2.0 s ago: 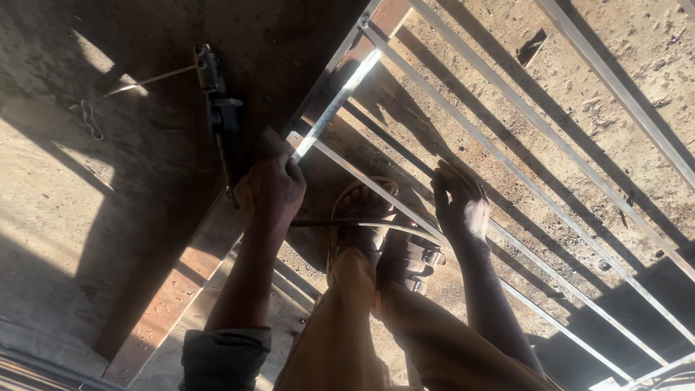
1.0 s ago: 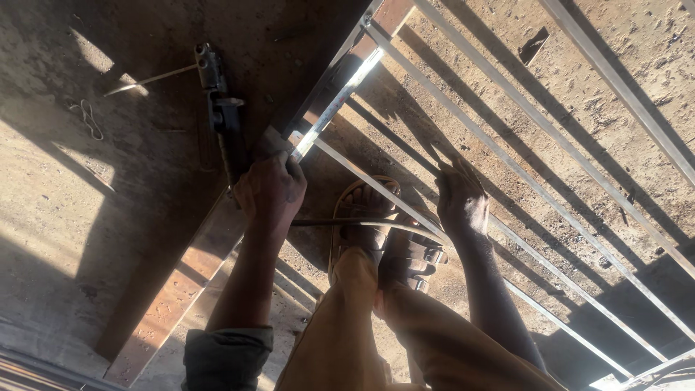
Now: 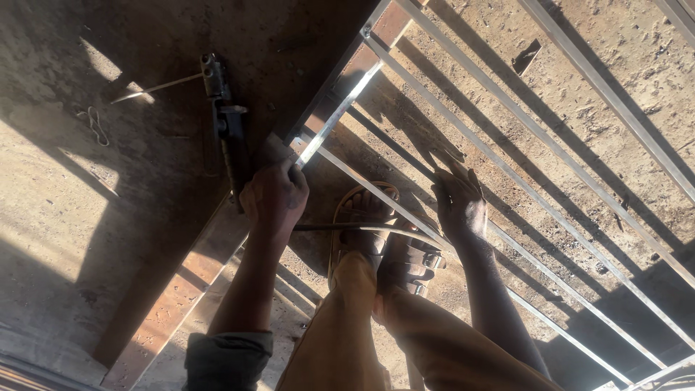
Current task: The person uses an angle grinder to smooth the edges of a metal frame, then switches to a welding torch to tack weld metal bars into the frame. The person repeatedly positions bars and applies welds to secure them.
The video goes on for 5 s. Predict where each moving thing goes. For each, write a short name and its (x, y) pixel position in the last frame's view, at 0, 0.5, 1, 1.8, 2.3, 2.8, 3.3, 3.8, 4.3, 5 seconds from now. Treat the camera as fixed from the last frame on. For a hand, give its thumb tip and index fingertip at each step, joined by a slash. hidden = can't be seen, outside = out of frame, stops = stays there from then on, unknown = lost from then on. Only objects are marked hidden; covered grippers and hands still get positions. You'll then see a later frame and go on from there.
blue tape measure: (295, 169) (289, 188) (292, 185) (294, 181) (293, 181) (308, 150) (315, 139) (315, 139) (284, 183) (291, 181)
left hand: (293, 167)/(292, 168) (287, 184)/(286, 190) (289, 185)/(286, 189) (291, 181)/(289, 185) (290, 181)/(289, 185) (306, 155)/(302, 156) (312, 144)/(303, 140) (312, 143)/(302, 142) (282, 180)/(279, 181) (289, 181)/(285, 185)

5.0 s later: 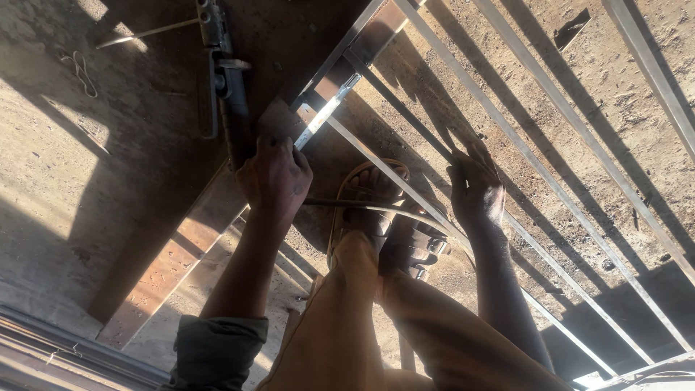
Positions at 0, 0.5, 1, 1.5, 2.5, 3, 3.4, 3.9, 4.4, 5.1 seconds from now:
blue tape measure: (294, 151) (294, 150) (295, 149) (295, 149) (295, 149) (297, 149) (296, 150) (300, 160) (310, 167) (311, 169)
welding electrode holder with rod: (229, 78) (229, 78) (229, 78) (229, 78) (229, 78) (229, 78) (229, 78) (229, 78) (229, 78) (186, 93)
left hand: (292, 151)/(287, 155) (293, 151)/(288, 157) (293, 150)/(288, 156) (292, 150)/(288, 154) (293, 151)/(289, 158) (296, 151)/(291, 155) (294, 150)/(290, 155) (302, 157)/(294, 162) (311, 155)/(284, 130) (231, 123)/(167, 82)

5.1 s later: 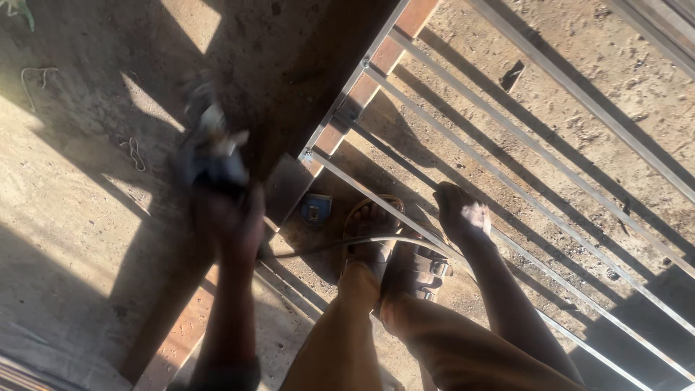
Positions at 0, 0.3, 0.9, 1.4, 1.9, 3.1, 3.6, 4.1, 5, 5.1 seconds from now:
welding electrode holder with rod: (217, 157) (249, 230) (290, 218) (290, 217) (289, 218) (287, 215) (286, 213) (254, 211) (200, 200) (201, 200)
left hand: (252, 178)/(201, 152) (287, 242)/(229, 223) (314, 229)/(267, 208) (314, 229)/(266, 205) (314, 230)/(265, 206) (313, 228)/(264, 204) (313, 228)/(265, 205) (271, 217)/(231, 204) (222, 205)/(201, 204) (269, 208)/(253, 197)
right hand: (437, 192)/(437, 193) (435, 190)/(436, 187) (437, 191)/(437, 187) (436, 190)/(437, 185) (435, 190)/(437, 185) (433, 190)/(436, 187) (434, 182)/(437, 170) (437, 192)/(437, 192) stops

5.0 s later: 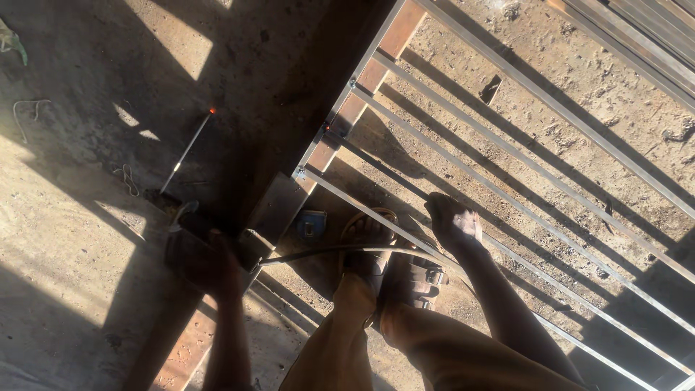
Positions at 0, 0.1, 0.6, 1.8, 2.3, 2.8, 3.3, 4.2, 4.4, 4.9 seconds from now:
blue tape measure: (312, 225) (312, 225) (312, 221) (272, 221) (269, 238) (284, 237) (284, 227) stops
thin square metal bar: (532, 165) (532, 165) (532, 165) (532, 165) (545, 171) stops
left hand: (217, 226)/(196, 227) (265, 227)/(248, 216) (305, 226)/(298, 212) (264, 228)/(260, 228) (260, 246)/(258, 247) (272, 243)/(269, 247) (274, 236)/(269, 238) stops
right hand: (429, 205)/(431, 204) (429, 205)/(430, 203) (416, 206)/(421, 201) (507, 176)/(524, 164) (522, 168)/(523, 164) stops

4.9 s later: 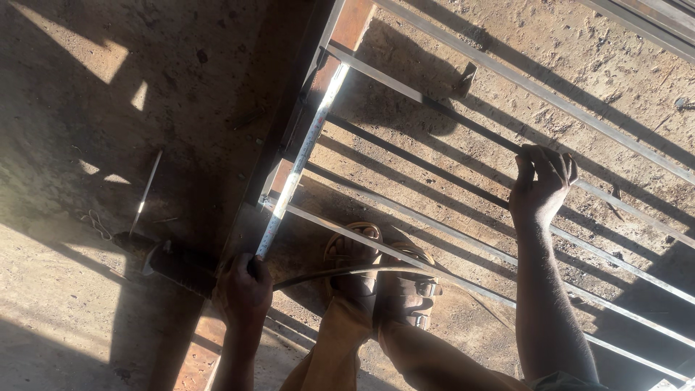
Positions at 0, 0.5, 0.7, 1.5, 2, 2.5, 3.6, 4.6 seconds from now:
blue tape measure: (256, 263) (257, 262) (255, 265) (272, 217) (274, 219) (279, 249) hidden hidden
welding electrode holder with rod: (167, 262) (167, 262) (167, 262) (167, 262) (167, 262) (167, 262) (233, 174) (282, 163)
left hand: (258, 260)/(254, 261) (257, 259)/(254, 262) (255, 260)/(252, 264) (268, 212)/(268, 215) (271, 212)/(271, 218) (269, 235)/(240, 226) (274, 204)/(209, 171) (297, 198)/(246, 150)
right hand: (520, 153)/(521, 154) (520, 154)/(521, 155) (518, 153)/(519, 156) (513, 153)/(515, 151) (513, 153)/(515, 151) (511, 151)/(514, 151) (509, 145)/(511, 143) (508, 145)/(510, 143)

